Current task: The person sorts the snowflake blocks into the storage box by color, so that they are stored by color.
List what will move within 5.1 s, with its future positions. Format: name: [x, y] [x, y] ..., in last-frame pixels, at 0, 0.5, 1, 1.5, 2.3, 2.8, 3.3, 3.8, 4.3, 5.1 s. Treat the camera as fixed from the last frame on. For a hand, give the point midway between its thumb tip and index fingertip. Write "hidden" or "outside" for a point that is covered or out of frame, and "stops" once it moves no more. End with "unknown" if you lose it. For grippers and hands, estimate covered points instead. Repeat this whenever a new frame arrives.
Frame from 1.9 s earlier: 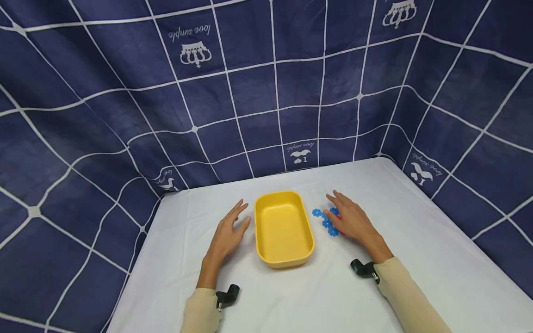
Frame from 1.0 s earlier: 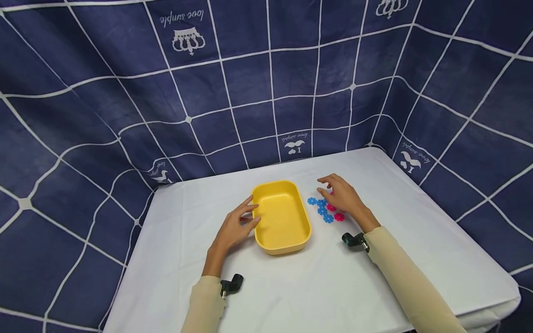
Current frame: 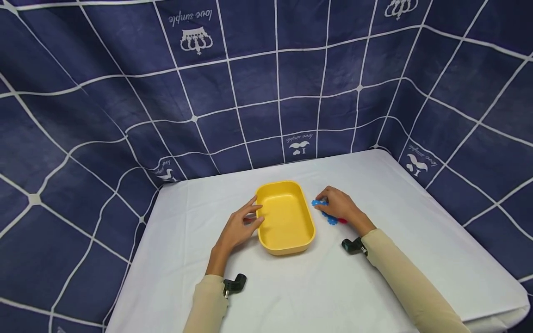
blue snowflake block: [316, 203] [315, 202] [313, 193] [305, 193] [282, 208] [274, 216] [272, 224] [271, 233] [271, 238] [272, 238]
right hand: [315, 206] [315, 204] [313, 196] [303, 196] [280, 210] [272, 220] [268, 228] [267, 237] [269, 241] [267, 236]

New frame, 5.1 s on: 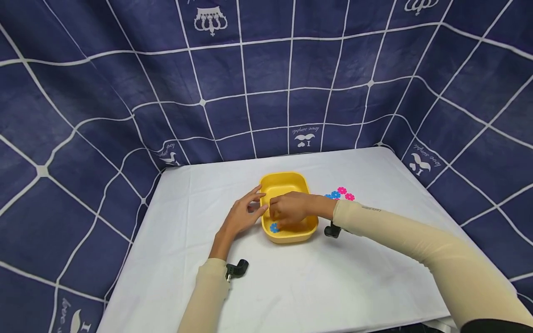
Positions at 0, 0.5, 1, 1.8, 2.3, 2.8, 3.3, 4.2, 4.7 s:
right hand: [271, 226] [272, 212] [288, 203] [321, 191] [328, 189] [330, 196] [331, 199] stops

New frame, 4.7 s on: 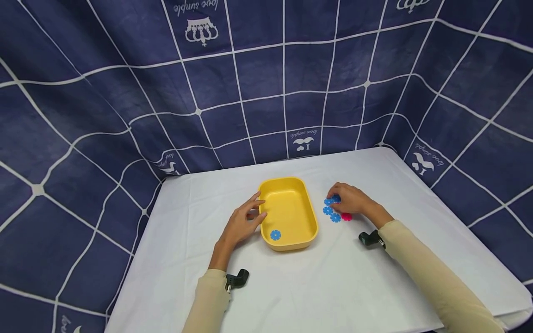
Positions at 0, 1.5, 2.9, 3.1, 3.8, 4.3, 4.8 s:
blue snowflake block: [328, 202] [327, 200] [321, 192] [318, 192] [302, 195] [289, 201] [279, 205]
right hand: [329, 204] [328, 203] [321, 195] [318, 195] [301, 198] [288, 204] [277, 208]

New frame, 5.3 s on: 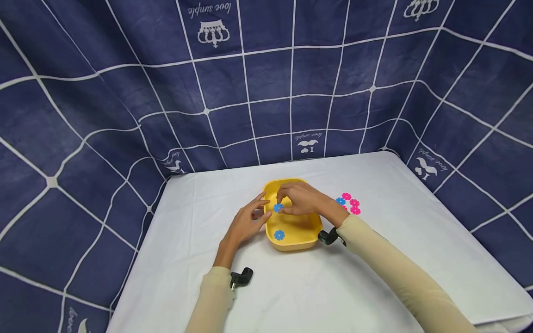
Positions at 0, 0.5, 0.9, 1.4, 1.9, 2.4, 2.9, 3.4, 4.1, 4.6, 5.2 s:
blue snowflake block: [278, 208] [276, 213] [276, 218] [276, 222] [276, 224] stops
right hand: [276, 210] [274, 216] [274, 221] [273, 226] [274, 226] [276, 227] [276, 228] [272, 222] [275, 213] [287, 211] [304, 206]

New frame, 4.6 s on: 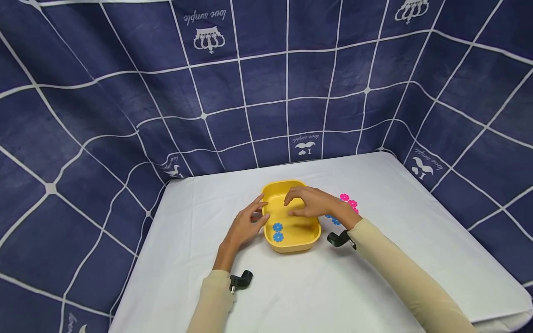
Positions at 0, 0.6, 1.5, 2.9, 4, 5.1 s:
blue snowflake block: [329, 216] [329, 216] [329, 216] [330, 213] [329, 213] [329, 200]
right hand: [284, 212] [301, 207] [324, 203] [329, 217] [329, 216] [330, 204]

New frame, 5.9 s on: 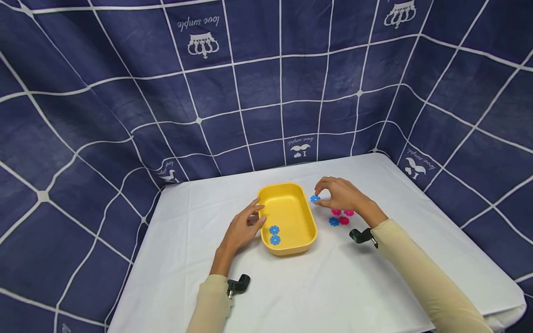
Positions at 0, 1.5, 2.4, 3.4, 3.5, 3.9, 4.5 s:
blue snowflake block: [315, 199] [279, 202] [270, 210] [271, 219] stops
right hand: [315, 203] [277, 205] [269, 212] [268, 223] stops

